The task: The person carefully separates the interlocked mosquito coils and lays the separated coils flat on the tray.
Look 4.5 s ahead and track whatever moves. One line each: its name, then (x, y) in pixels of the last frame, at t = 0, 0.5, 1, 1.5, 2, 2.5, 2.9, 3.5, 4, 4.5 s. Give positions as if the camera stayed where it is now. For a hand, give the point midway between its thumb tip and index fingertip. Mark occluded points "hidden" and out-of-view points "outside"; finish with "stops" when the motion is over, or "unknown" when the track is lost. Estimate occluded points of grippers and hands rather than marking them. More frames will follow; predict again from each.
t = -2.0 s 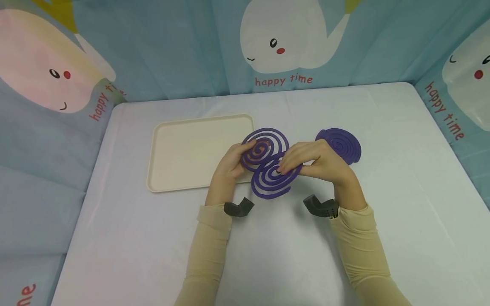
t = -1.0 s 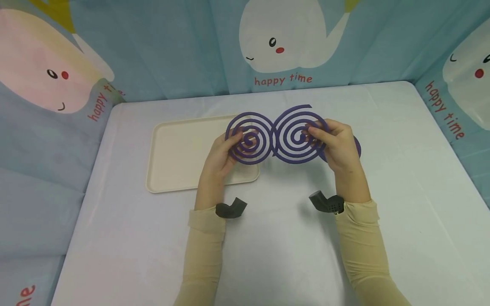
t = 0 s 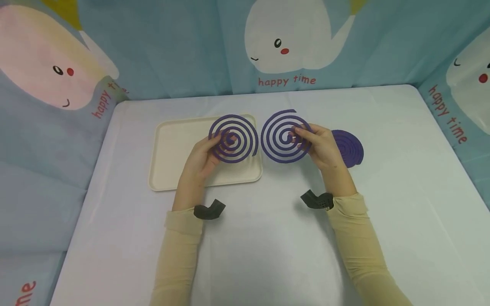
purple single mosquito coil: (233, 139) (200, 139) (181, 137) (185, 134) stops
purple single mosquito coil: (286, 137) (258, 135) (233, 133) (226, 130) (231, 131) stops
purple interlocked double mosquito coil: (346, 147) (346, 147) (346, 147) (346, 147) (346, 147) (346, 147) (346, 147) (346, 147) (340, 150) (333, 152)
left hand: (217, 134) (184, 134) (167, 130) (171, 130) (157, 119) (159, 114) (200, 123) (298, 148) (311, 146) (310, 150)
right hand: (292, 129) (262, 128) (235, 125) (230, 124) (239, 113) (263, 113) (295, 116) (343, 131) (357, 138) (340, 141)

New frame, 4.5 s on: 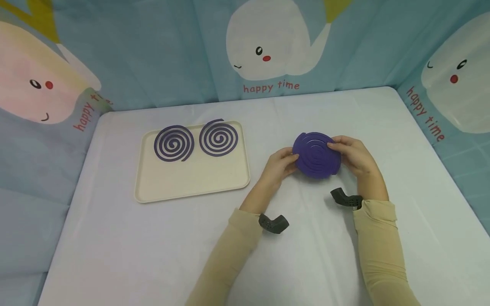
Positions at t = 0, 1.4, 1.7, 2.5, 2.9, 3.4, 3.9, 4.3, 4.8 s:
purple interlocked double mosquito coil: (317, 155) (276, 148) (277, 149) (278, 152) (279, 151) (278, 149) (276, 150) (274, 151) (270, 150)
left hand: (296, 153) (264, 146) (265, 147) (268, 148) (268, 147) (266, 145) (265, 145) (249, 140) (251, 147)
right hand: (325, 143) (277, 146) (277, 146) (280, 148) (279, 149) (277, 147) (276, 147) (277, 149) (280, 145)

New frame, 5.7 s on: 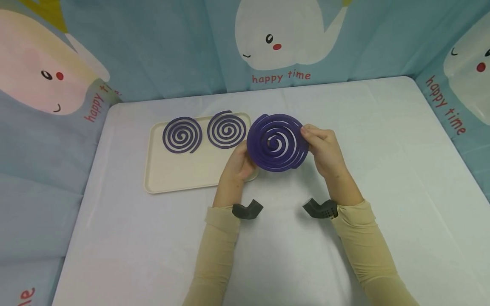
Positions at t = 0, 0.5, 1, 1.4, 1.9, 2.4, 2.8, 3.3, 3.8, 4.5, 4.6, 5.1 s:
purple interlocked double mosquito coil: (278, 143) (278, 142) (276, 144) (280, 151) (281, 146) (281, 145) (281, 149) (284, 152) (283, 150) (282, 147) stops
left hand: (254, 139) (255, 140) (256, 141) (257, 135) (266, 140) (269, 139) (270, 141) (273, 144) (272, 146) (269, 142) stops
right hand: (295, 132) (296, 129) (293, 129) (288, 131) (285, 136) (283, 140) (285, 142) (286, 145) (285, 141) (287, 142) stops

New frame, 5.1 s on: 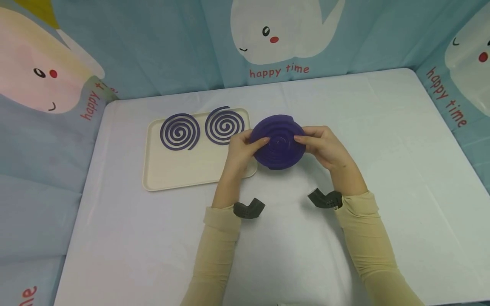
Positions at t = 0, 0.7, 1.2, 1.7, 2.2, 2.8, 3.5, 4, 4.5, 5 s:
purple interlocked double mosquito coil: (278, 142) (283, 148) (282, 146) (281, 148) (282, 147) (286, 147) (288, 146) (287, 132) (286, 136) (283, 137)
left hand: (263, 137) (275, 142) (272, 140) (269, 138) (259, 136) (263, 143) (263, 140) (269, 132) (272, 137) (269, 134)
right hand: (289, 137) (282, 141) (283, 139) (283, 137) (290, 129) (291, 127) (295, 125) (304, 117) (290, 127) (287, 127)

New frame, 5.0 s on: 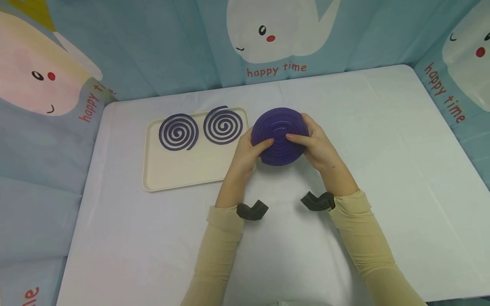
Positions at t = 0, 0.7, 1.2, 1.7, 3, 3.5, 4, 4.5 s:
purple interlocked double mosquito coil: (280, 136) (279, 137) (280, 138) (280, 137) (269, 130) (273, 132) (278, 131) (281, 130)
left hand: (267, 133) (266, 132) (267, 132) (266, 132) (255, 129) (259, 132) (262, 133) (266, 136)

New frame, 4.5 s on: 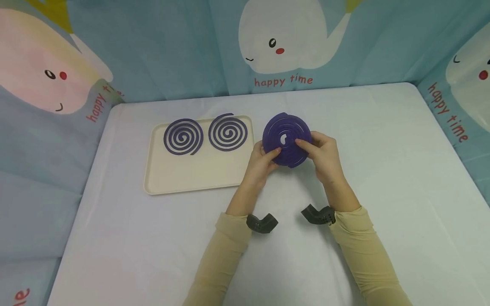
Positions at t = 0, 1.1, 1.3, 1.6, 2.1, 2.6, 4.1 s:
purple interlocked double mosquito coil: (287, 139) (287, 144) (287, 144) (287, 144) (290, 141) (292, 140) (279, 146)
right hand: (293, 138) (289, 141) (289, 142) (290, 143) (295, 139) (296, 136) (284, 144)

